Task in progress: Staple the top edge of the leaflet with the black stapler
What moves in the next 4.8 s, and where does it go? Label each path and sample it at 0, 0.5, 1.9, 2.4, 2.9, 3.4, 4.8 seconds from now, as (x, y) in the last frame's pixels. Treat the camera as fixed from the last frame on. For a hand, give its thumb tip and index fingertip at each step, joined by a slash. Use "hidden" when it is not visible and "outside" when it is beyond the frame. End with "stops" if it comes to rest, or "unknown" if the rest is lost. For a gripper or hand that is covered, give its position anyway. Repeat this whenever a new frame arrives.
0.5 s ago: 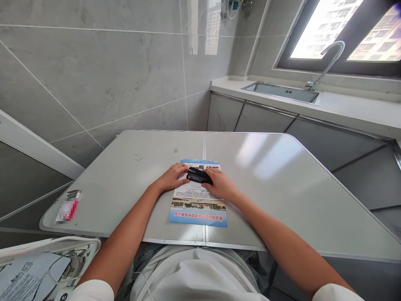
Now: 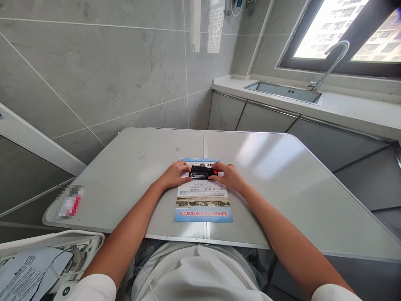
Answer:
strip of metal staples: (177, 149) (177, 149) (177, 149) (177, 149) (177, 149) (177, 149) (175, 160)
strip of metal staples: hidden hidden hidden hidden hidden (191, 170) (239, 156)
left hand: (193, 179)/(190, 174) (193, 179)/(188, 175) (184, 161)/(185, 152) (181, 163)/(186, 160) (180, 158)/(181, 157) (192, 171)/(195, 172) (178, 164)/(179, 159)
right hand: (209, 177)/(212, 171) (208, 175)/(219, 178) (208, 172)/(202, 167) (211, 169)/(204, 166) (207, 179)/(211, 173) (199, 176)/(198, 171) (216, 162)/(215, 164)

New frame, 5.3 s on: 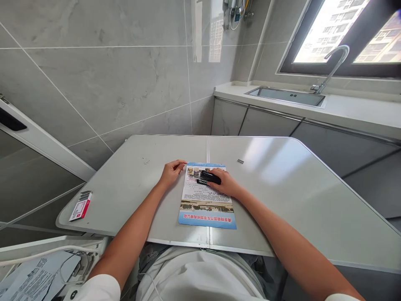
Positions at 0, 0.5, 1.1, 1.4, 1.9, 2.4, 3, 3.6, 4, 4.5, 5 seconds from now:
black stapler with orange button: (211, 177) (210, 177) (210, 178) (211, 177) (210, 183) (211, 178) (237, 165) (242, 168) stops
blue and white printed leaflet: (207, 195) (207, 195) (207, 195) (207, 195) (212, 196) (213, 196) (205, 194) (204, 198) (203, 200) stops
strip of metal staples: (184, 166) (193, 174) (196, 176) hidden hidden hidden hidden hidden hidden hidden hidden
left hand: (186, 165)/(188, 164) (196, 178)/(197, 174) (197, 179)/(199, 177) (193, 180)/(198, 178) (198, 185)/(197, 179) (200, 180)/(201, 172) (196, 182)/(197, 172) stops
right hand: (208, 183)/(206, 175) (208, 183)/(209, 179) (207, 183)/(208, 178) (208, 183)/(208, 178) (206, 187)/(205, 182) (209, 181)/(208, 175) (230, 166)/(230, 161) (221, 168)/(217, 168) (220, 168)/(215, 166) (224, 169)/(222, 167) (217, 171)/(212, 171)

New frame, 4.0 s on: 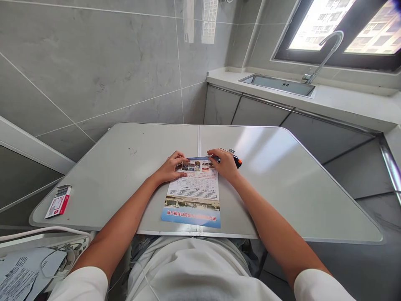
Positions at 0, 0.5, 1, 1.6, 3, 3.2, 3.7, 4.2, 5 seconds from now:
black stapler with orange button: (234, 159) (234, 159) (234, 159) (226, 156) (219, 158) stops
right hand: (211, 158)/(206, 155) (214, 158)/(212, 157) (208, 160)/(203, 161) (221, 154)/(220, 149) (222, 158)/(212, 151) (222, 158)/(212, 152) (222, 158)/(212, 153) (223, 158)/(212, 153) (223, 158)/(215, 150)

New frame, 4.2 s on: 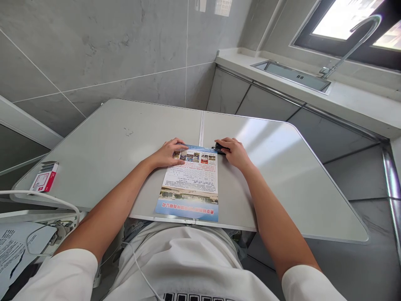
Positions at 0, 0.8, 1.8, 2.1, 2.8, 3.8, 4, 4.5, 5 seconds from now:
black stapler with orange button: (222, 148) (223, 146) (197, 168) (234, 176) (236, 180) (195, 170) (183, 157) (180, 168) (179, 171)
blue and white printed leaflet: (191, 181) (191, 181) (194, 180) (230, 185) (231, 189) (191, 179) (177, 166) (172, 179) (172, 179)
left hand: (185, 163)/(189, 151) (184, 162)/(188, 150) (177, 146)/(179, 142) (178, 148)/(179, 143) (178, 148)/(180, 146) (166, 139)/(172, 138) (159, 137)/(165, 136) (168, 146)/(171, 142) (171, 149)/(173, 144)
right hand: (225, 149)/(214, 142) (225, 149)/(217, 139) (201, 174)/(199, 170) (233, 180)/(230, 171) (220, 157)/(218, 146) (183, 150)/(181, 139) (180, 139)/(180, 132) (176, 152)/(173, 143) (205, 155)/(205, 150)

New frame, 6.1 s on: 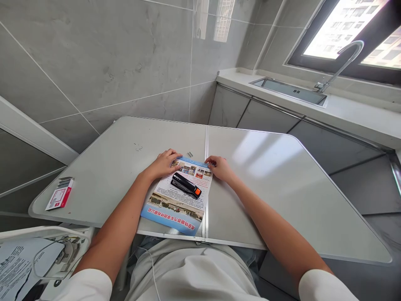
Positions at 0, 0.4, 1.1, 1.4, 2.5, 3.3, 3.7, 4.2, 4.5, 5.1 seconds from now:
black stapler with orange button: (186, 186) (181, 177) (175, 176) (175, 176) (197, 182) (213, 185) (214, 186) (208, 175) stops
blue and white printed leaflet: (179, 195) (177, 188) (170, 186) (171, 187) (193, 193) (212, 195) (213, 196) (207, 199) (209, 197) (210, 195)
left hand: (180, 166)/(183, 157) (172, 163)/(173, 155) (167, 157)/(169, 152) (168, 155)/(171, 154) (171, 154)/(173, 154) (190, 175)/(194, 171) (191, 176)/(196, 175) (189, 176)/(197, 173) (194, 180)/(195, 174) (196, 182)/(195, 178)
right hand: (210, 166)/(205, 164) (198, 157)/(194, 156) (198, 155)/(195, 154) (199, 161)/(196, 160) (217, 181)/(208, 178) (234, 183)/(223, 183) (217, 191)/(214, 179) (210, 179)/(208, 170) (210, 179)/(208, 168) (217, 177)/(220, 175)

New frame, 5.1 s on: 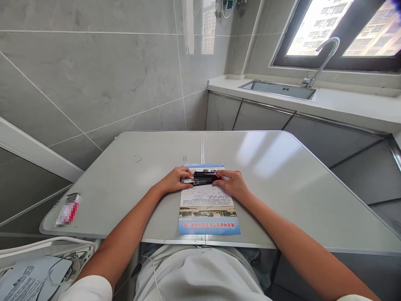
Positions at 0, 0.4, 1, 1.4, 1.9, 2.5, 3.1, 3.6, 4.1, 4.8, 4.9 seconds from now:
strip of metal staples: hidden hidden (191, 167) (182, 164) (193, 173) (219, 167) (238, 162) (233, 157) hidden hidden hidden
strip of metal staples: (185, 157) (185, 157) (185, 157) (185, 157) (185, 157) (185, 157) (185, 157) (179, 162) (180, 163) (187, 168) (187, 169)
left hand: (193, 186)/(192, 183) (193, 189)/(194, 178) (188, 168)/(195, 168) (181, 164)/(183, 161) (192, 172)/(193, 169) (198, 184)/(200, 178) (183, 165)/(185, 160) (179, 166)/(181, 164) (180, 164)/(182, 164) (186, 171)/(191, 167) (187, 174)/(191, 168)
right hand: (213, 180)/(217, 178) (208, 182)/(206, 175) (212, 183)/(204, 182) (210, 178)/(210, 173) (204, 182)/(203, 172) (206, 189)/(197, 188) (237, 163)/(233, 164) (233, 160)/(230, 154) (230, 163)/(225, 162) stops

